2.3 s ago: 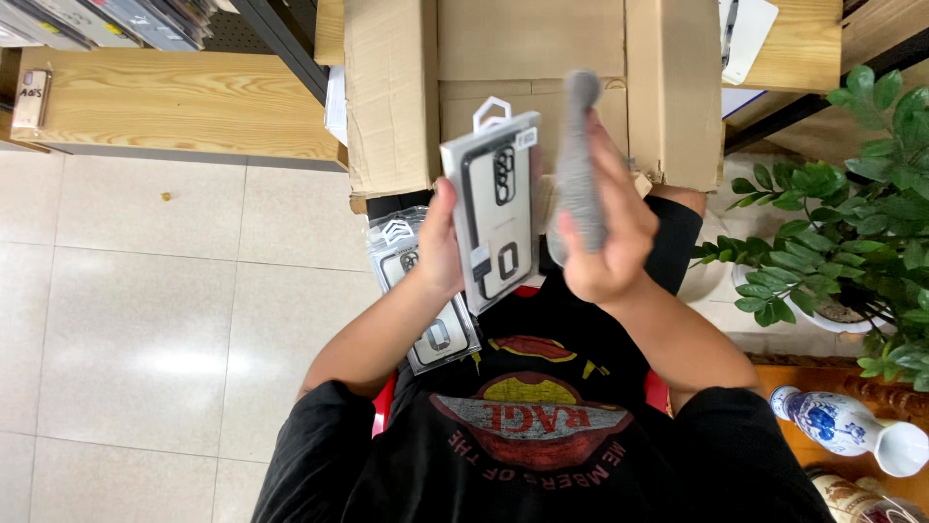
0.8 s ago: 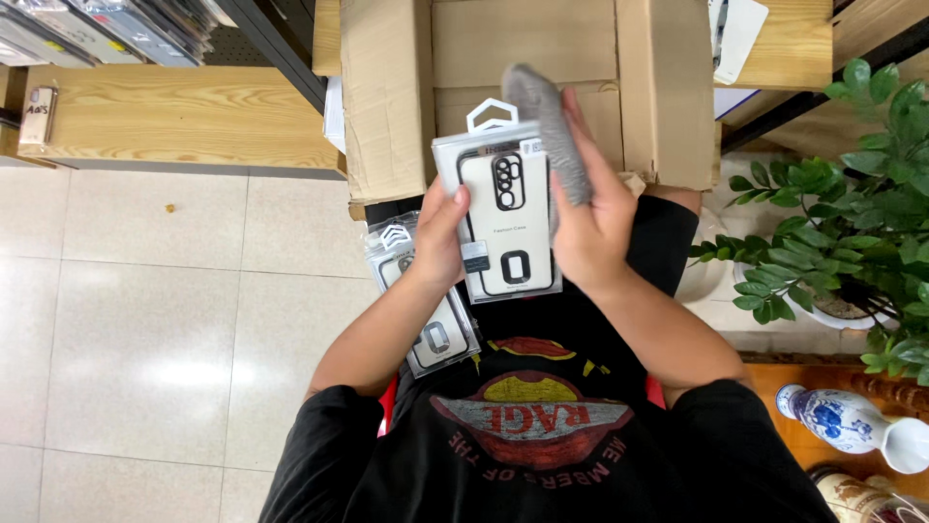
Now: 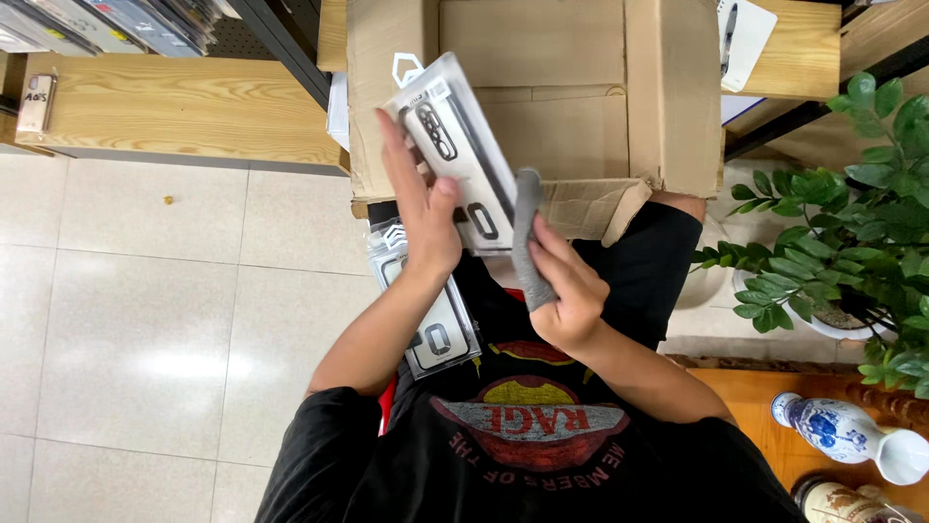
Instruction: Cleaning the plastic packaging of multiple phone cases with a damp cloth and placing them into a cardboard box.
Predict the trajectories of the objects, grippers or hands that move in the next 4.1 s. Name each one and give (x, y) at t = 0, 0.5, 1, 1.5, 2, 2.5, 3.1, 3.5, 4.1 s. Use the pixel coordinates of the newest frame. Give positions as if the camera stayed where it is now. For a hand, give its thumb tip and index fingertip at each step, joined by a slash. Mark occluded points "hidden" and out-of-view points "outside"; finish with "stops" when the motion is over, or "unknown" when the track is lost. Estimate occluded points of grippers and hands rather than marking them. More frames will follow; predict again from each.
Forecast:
grey cleaning cloth: (528, 240) (602, 197) (501, 210) (488, 277) (570, 129) (529, 235) (513, 222) (552, 179) (542, 225)
packaged black-rimmed phone case: (457, 160) (483, 224) (490, 202) (445, 175) (484, 205) (432, 157) (455, 154) (447, 158) (470, 159)
left hand: (437, 181)/(377, 114) (444, 226)/(469, 122) (423, 188)/(464, 123) (363, 140)/(436, 86) (430, 187)/(468, 123) (375, 152)/(389, 80) (375, 139)/(445, 89) (372, 144)/(437, 92) (523, 187)/(414, 90)
right hand: (521, 264)/(527, 243) (610, 226)/(627, 187) (475, 271)/(450, 237) (515, 300)/(483, 290) (582, 132)/(589, 86) (523, 238)/(519, 200) (502, 260)/(494, 236) (544, 207)/(556, 186) (549, 226)/(558, 193)

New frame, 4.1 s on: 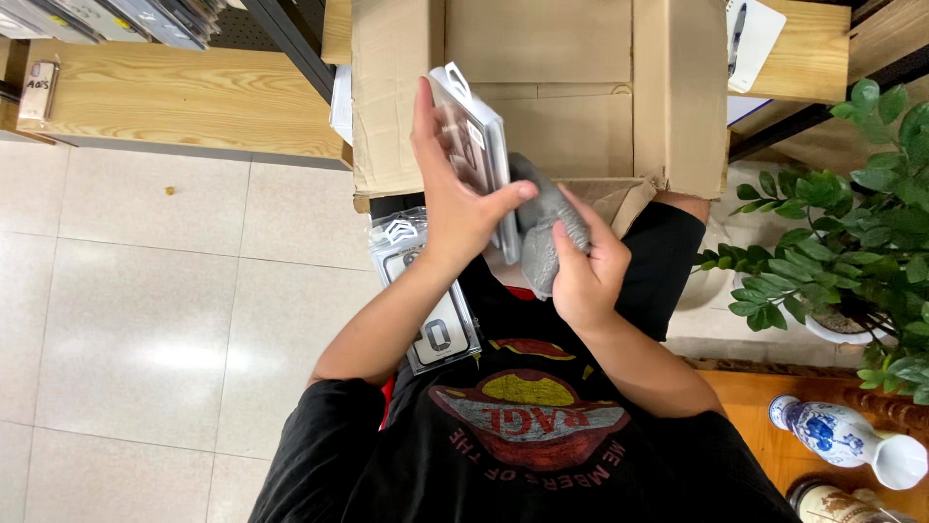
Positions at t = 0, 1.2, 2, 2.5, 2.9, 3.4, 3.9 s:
grey cleaning cloth: (546, 225) (564, 252) (567, 252) (547, 249) (551, 246) (599, 194) (551, 186)
packaged black-rimmed phone case: (476, 157) (488, 116) (475, 122) stops
packaged black-rimmed phone case: (433, 312) (433, 312) (433, 312) (414, 296) (404, 268) (542, 233) (548, 230)
left hand: (528, 186)/(420, 86) (456, 84)/(476, 52) (414, 206)/(386, 196) (392, 280)/(384, 286) (375, 243)/(413, 213) (493, 188)/(558, 176) (483, 172)/(560, 150)
right hand: (553, 225)/(563, 193) (578, 238)/(588, 216) (575, 233)/(581, 217) (556, 226)/(562, 212) (569, 213)/(572, 215) (582, 246)/(591, 198) (489, 275)/(493, 207)

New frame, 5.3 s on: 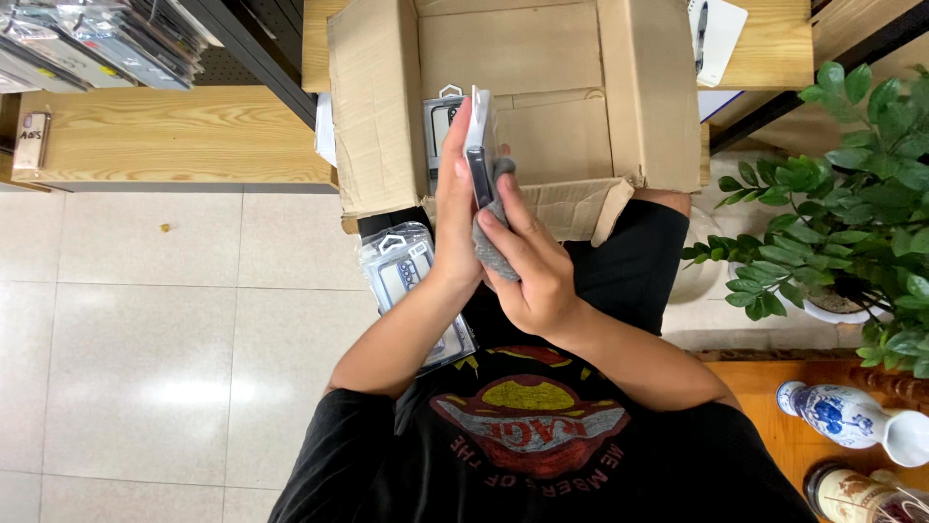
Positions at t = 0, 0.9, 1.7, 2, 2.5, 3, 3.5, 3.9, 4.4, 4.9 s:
grey cleaning cloth: (495, 225) (553, 219) (515, 205) (532, 240) (502, 250) (554, 208) (528, 272) (555, 227) (510, 174) (496, 260)
packaged black-rimmed phone case: (480, 167) (474, 200) (454, 180) (435, 157) (471, 164) (458, 172) (474, 166) (489, 220) (496, 237) (471, 183)
left hand: (457, 166)/(466, 106) (428, 165)/(490, 131) (390, 142)/(443, 128) (358, 132)/(408, 96) (399, 154)/(461, 105) (393, 162)/(458, 107) (447, 157)/(417, 109) (456, 229)/(491, 136) (449, 203)/(503, 174) (389, 153)/(469, 98)
right hand: (487, 250)/(483, 217) (552, 230)/(555, 189) (508, 234)/(503, 189) (527, 248)/(524, 212) (498, 283)/(490, 259) (551, 230)/(547, 206) (536, 274)/(536, 238) (561, 231)/(562, 200) (467, 252)/(456, 191) (484, 295)/(462, 270)

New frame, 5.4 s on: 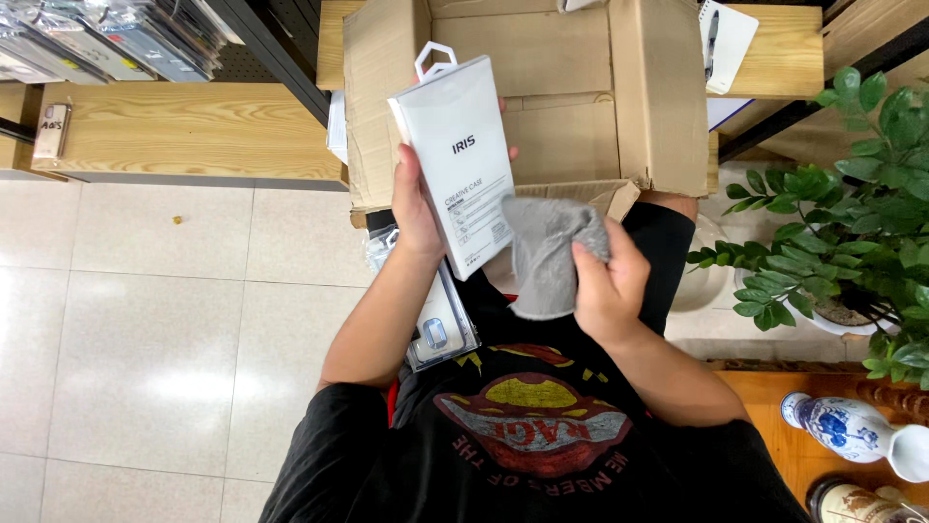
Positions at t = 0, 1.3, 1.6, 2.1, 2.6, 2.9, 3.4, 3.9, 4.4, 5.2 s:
grey cleaning cloth: (553, 254) (549, 284) (547, 283) (564, 266) (550, 266) (550, 272) (610, 233) (530, 190) (507, 259) (495, 207)
packaged black-rimmed phone case: (462, 167) (473, 123) (471, 142) (452, 129) stops
packaged blue-rimmed phone case: (434, 312) (434, 312) (434, 312) (434, 312) (398, 296) (445, 299) (503, 254) (511, 260) (486, 180) (486, 155)
left hand: (395, 141)/(437, 80) (509, 93)/(462, 60) (496, 113)/(462, 94) (416, 232)/(380, 206) (410, 308)/(376, 267) (442, 318)/(458, 271) (461, 220)/(536, 206) (477, 183)/(540, 183) (427, 152)/(508, 131) (478, 178)/(465, 116)
right hand: (574, 241)/(573, 215) (574, 287)/(571, 259) (574, 283)/(569, 255) (593, 248)/(587, 248) (579, 242)/(576, 249) (579, 246)/(575, 253) (623, 250)/(621, 231) (484, 274)/(478, 203) (493, 307)/(478, 291) (492, 255)/(486, 222)

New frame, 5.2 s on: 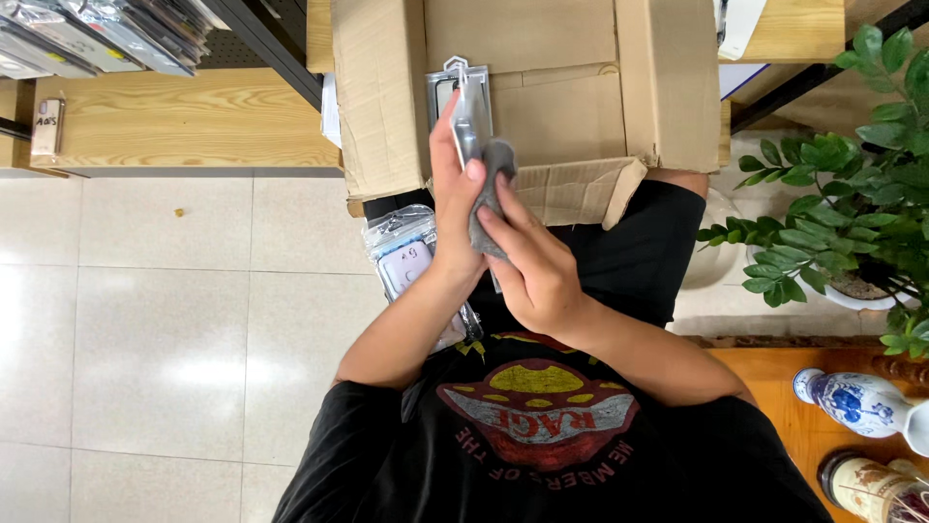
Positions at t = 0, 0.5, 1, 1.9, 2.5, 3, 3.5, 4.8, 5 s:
grey cleaning cloth: (493, 196) (546, 243) (510, 158) (578, 170) (535, 232) (494, 246) (571, 166) (530, 159) (506, 221)
packaged blue-rimmed phone case: (472, 153) (448, 167) (487, 225) (487, 197) (453, 153) (460, 143) (510, 221) (509, 225) (482, 177)
left hand: (474, 167)/(459, 99) (387, 140)/(456, 95) (439, 192)/(492, 173) (426, 161)/(467, 141) (382, 141)/(427, 108) (470, 162)/(390, 98) (462, 247)/(510, 188) (458, 190)/(524, 173) (416, 175)/(495, 136)
right hand: (492, 246)/(485, 213) (573, 246)/(571, 219) (476, 234)/(464, 178) (593, 200)/(587, 151) (529, 245)/(532, 213) (507, 288)/(496, 263) (556, 247)/(550, 188) (500, 230)/(488, 179) (481, 269)/(463, 243)

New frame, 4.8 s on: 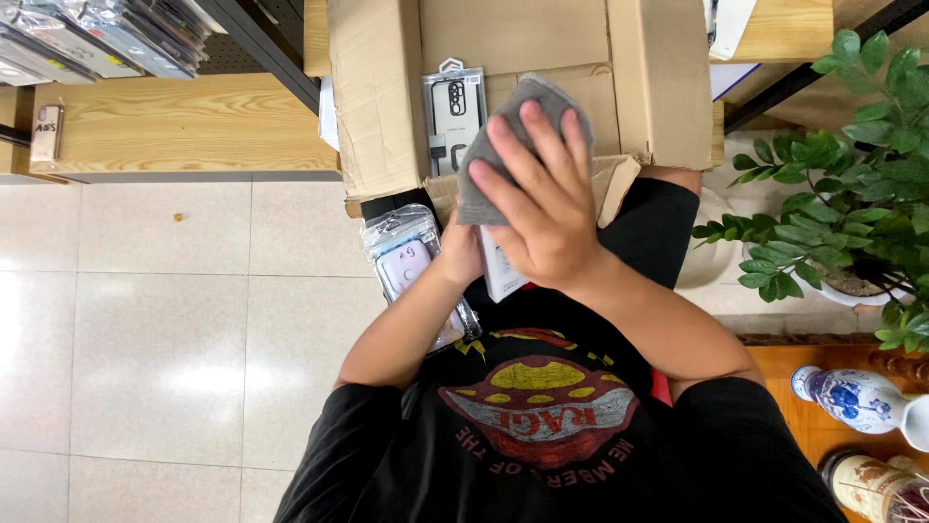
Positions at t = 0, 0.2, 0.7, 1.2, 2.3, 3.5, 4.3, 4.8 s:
grey cleaning cloth: (520, 148) (498, 212) (592, 182) (539, 187) (520, 152) (558, 222) (489, 236) (484, 218)
packaged blue-rimmed phone case: (502, 218) (474, 169) (509, 189) (512, 205) (455, 170) (452, 167) (453, 163) (475, 160)
left hand: (450, 183)/(516, 166) (408, 167)/(485, 128) (530, 268)/(483, 151) (547, 253)/(487, 151) (523, 202)/(484, 137) (480, 186)/(414, 106) (380, 120)/(471, 97) (396, 136)/(476, 119)
right hand: (491, 219)/(479, 169) (474, 260)/(456, 235) (598, 192)/(599, 163) (559, 235)/(543, 188) (515, 203)/(510, 169) (589, 216)/(584, 195) (481, 281)/(462, 255) (478, 254)/(456, 241)

